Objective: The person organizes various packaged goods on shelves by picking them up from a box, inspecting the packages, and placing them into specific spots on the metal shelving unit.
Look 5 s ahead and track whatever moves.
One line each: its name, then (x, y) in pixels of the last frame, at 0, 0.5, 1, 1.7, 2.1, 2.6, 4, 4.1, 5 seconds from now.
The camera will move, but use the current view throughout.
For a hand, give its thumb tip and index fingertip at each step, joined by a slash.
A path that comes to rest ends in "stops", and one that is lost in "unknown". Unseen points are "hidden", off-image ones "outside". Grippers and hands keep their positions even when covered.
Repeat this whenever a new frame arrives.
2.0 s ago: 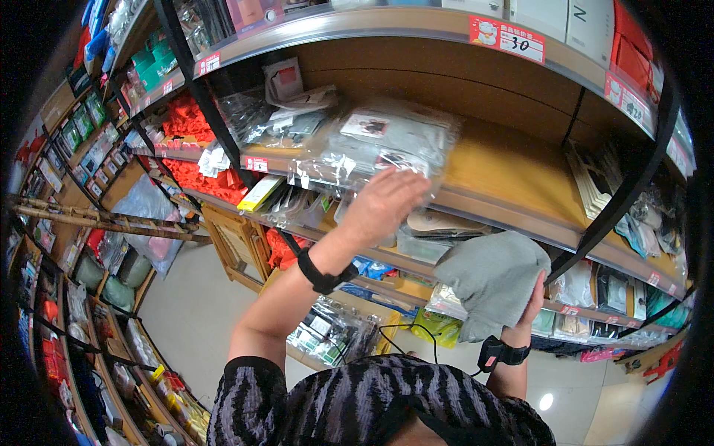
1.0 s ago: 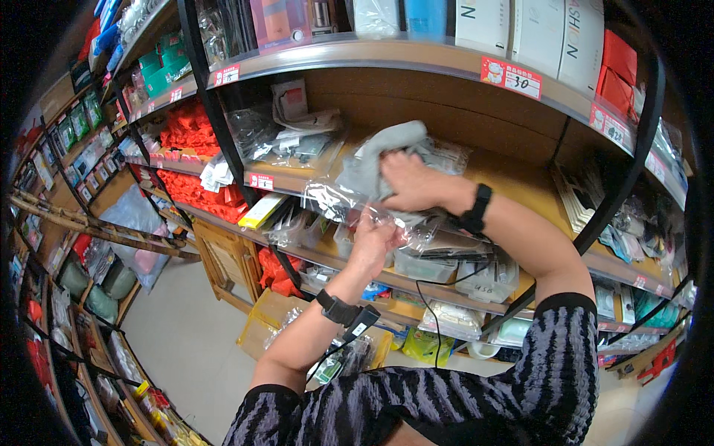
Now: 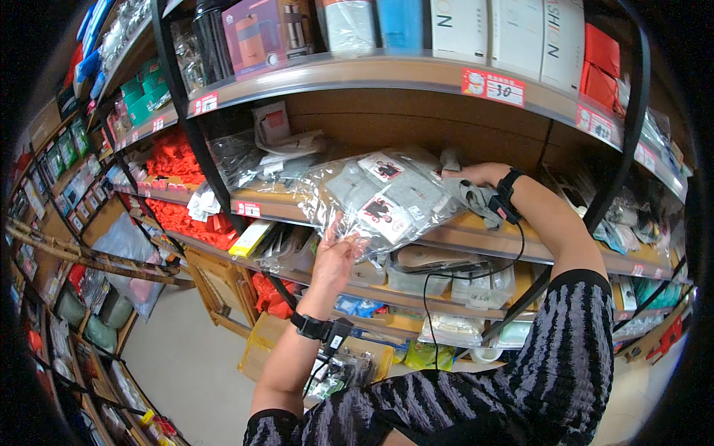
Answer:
grey cleaning cloth: (469, 187) (494, 204) (501, 219) (445, 302) (489, 291) (552, 249) (475, 207) (485, 204) (532, 208)
large clear bag of light grey socks: (379, 201) (398, 193) (388, 181) (424, 224) (454, 219) (449, 224) (444, 225) (441, 222) (438, 215)
left hand: (352, 242)/(341, 215) (361, 214)/(359, 209) (321, 188)/(317, 155) (352, 273)/(395, 263) (365, 206)/(386, 192) (339, 240)/(364, 247) (378, 254)/(370, 221) (380, 251)/(372, 218) (367, 257)/(352, 223)
right hand: (441, 175)/(450, 186) (486, 200)/(490, 195) (520, 170)/(499, 181) (470, 238)/(438, 224) (506, 283)/(499, 264) (548, 263)/(553, 225) (444, 192)/(436, 185) (473, 195)/(464, 192) (533, 188)/(527, 164)

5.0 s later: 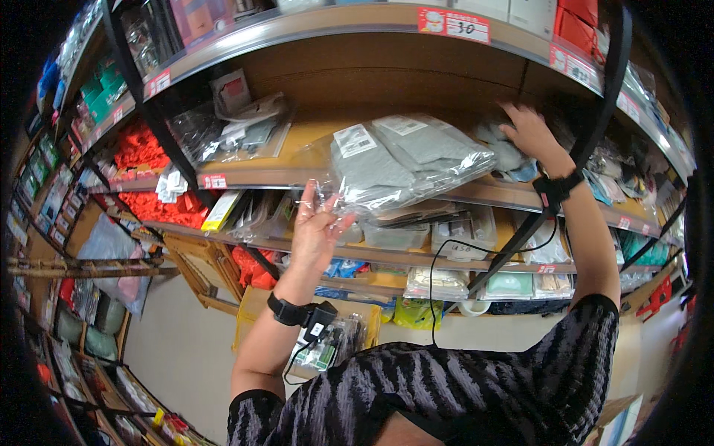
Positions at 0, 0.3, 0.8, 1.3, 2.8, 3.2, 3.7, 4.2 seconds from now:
large clear bag of light grey socks: (402, 162) (398, 165) (413, 175) (417, 177) (428, 179) (431, 182) (426, 180) (423, 179)
left hand: (333, 214)/(314, 182) (381, 234)/(354, 203) (325, 229)/(297, 188) (328, 216)/(332, 205) (351, 212)/(353, 197) (370, 234)/(370, 222) (361, 225)/(366, 219) (369, 212)/(375, 200)
right hand: (505, 129)/(496, 106) (439, 233)/(417, 206) (482, 242)/(476, 220) (481, 252)/(478, 238) (490, 249)/(470, 235) (468, 222)/(455, 222) (496, 224)/(494, 218) (518, 210)/(493, 207)

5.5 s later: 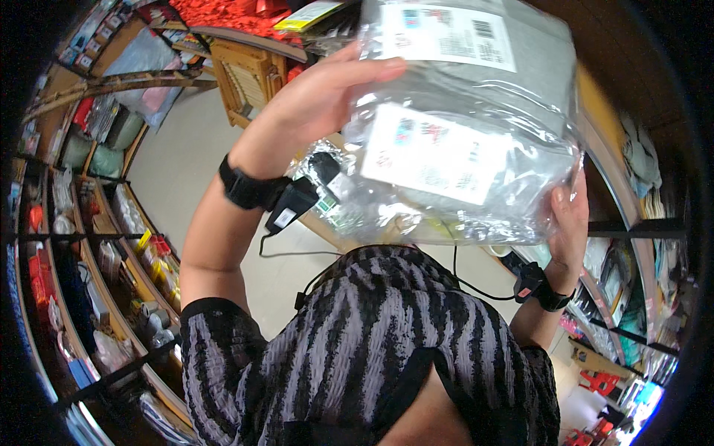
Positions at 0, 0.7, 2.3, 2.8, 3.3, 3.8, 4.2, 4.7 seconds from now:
large clear bag of light grey socks: (469, 111) (339, 177) (273, 153) (286, 150) (306, 164) (304, 163) (313, 159) (331, 163)
left hand: (397, 65)/(409, 49) (267, 195)/(278, 182) (247, 197)/(257, 190) (282, 181)/(285, 177) (309, 190)/(308, 191) (305, 199)/(303, 202) (305, 188)/(301, 185) (301, 184)/(301, 180)
right hand: (555, 187)/(566, 148) (448, 169)/(411, 173) (419, 124)/(412, 118) (475, 205)/(467, 203) (463, 228)/(458, 226) (453, 219)/(450, 213) (477, 217)/(474, 209) (620, 212)/(627, 199)

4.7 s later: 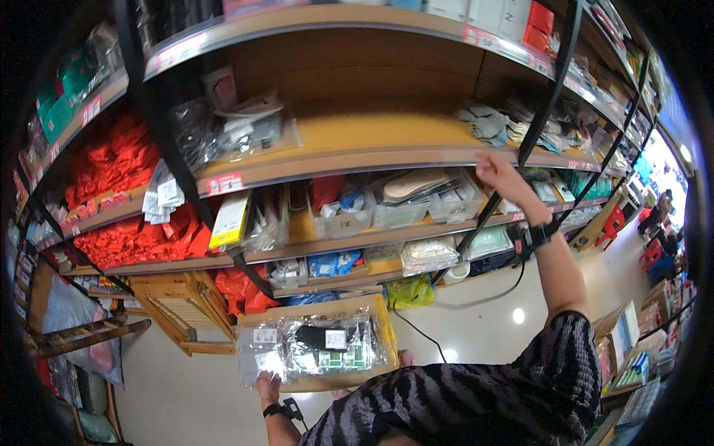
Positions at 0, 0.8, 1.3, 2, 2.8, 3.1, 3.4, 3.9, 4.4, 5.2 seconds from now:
grey cleaning cloth: (485, 123) (463, 128) (360, 130) (442, 98) (313, 106) (354, 105) (381, 105) stops
white flat package with red label: (234, 98) (234, 98) (234, 98) (234, 98) (234, 98) (234, 98) (237, 101) (229, 109) (278, 89) (297, 255)
left hand: (267, 374)/(265, 371) (278, 379)/(271, 375) (267, 357)/(259, 349) (316, 150)/(300, 134) (323, 150)/(309, 140) (324, 149)/(309, 141) (323, 148)/(308, 143) (321, 148)/(307, 144) (315, 146)/(295, 134) (311, 285)/(293, 270)
right hand: (480, 172)/(476, 156) (472, 135)/(462, 119) (357, 136)/(345, 123) (440, 94)/(425, 86) (310, 103)/(291, 106) (350, 96)/(334, 101) (300, 103)/(277, 89) (254, 104)/(238, 105) (317, 74)/(297, 72) (355, 234)/(332, 208)

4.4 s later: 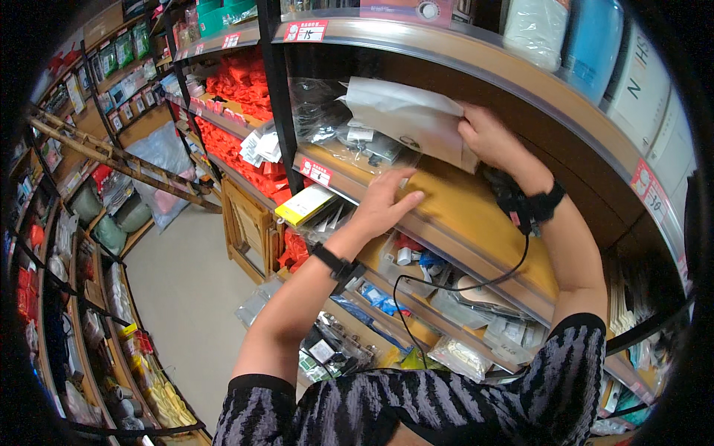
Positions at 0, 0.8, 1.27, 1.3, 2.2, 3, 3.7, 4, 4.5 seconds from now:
white flat package with red label: (407, 120) (323, 280) (305, 292) (299, 292) (250, 327) (279, 313) (278, 319) stops
left hand: (418, 198)/(411, 173) (315, 309)/(319, 285) (302, 322)/(295, 301) (295, 322)/(289, 302) (242, 335)/(237, 325) (263, 315)/(261, 304) (260, 288)/(259, 277) (289, 258)/(290, 240) (393, 185)/(391, 162)
right hand: (462, 126)/(446, 111) (380, 305)/(385, 267) (337, 295)/(335, 284) (337, 296)/(336, 286) (438, 326)/(436, 321) (430, 374)/(433, 369) (419, 316)/(421, 301) (459, 248)/(474, 223) (455, 250)/(474, 227)

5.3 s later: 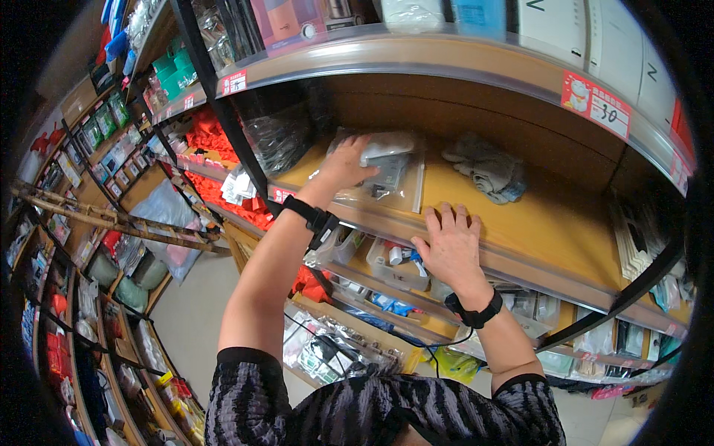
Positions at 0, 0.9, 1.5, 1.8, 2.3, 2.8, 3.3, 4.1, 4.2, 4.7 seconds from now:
grey cleaning cloth: (488, 168) (488, 168) (485, 164) (466, 176) (384, 262) (381, 284) (338, 320) (330, 336) (329, 332) (377, 321)
white socks in clear bag: (382, 145) (383, 250) (349, 273) (345, 272) (359, 280) (344, 276) (301, 278) (290, 303) (291, 298) (301, 342)
left hand: (378, 166)/(374, 140) (366, 248)/(378, 237) (330, 269)/(345, 256) (315, 260)/(342, 248) (332, 270)/(359, 254) (331, 277)/(310, 257) (271, 275)/(311, 263) (268, 296)/(283, 282) (280, 308)/(284, 293) (300, 354)/(298, 349)
right hand: (423, 239)/(437, 211) (401, 254)/(400, 234) (487, 186)/(493, 154) (466, 176)/(468, 162) (376, 242)/(379, 221) (367, 277)/(375, 244) (359, 334)/(349, 307) (314, 321)/(315, 298) (314, 321)/(316, 298) (370, 315)/(376, 294)

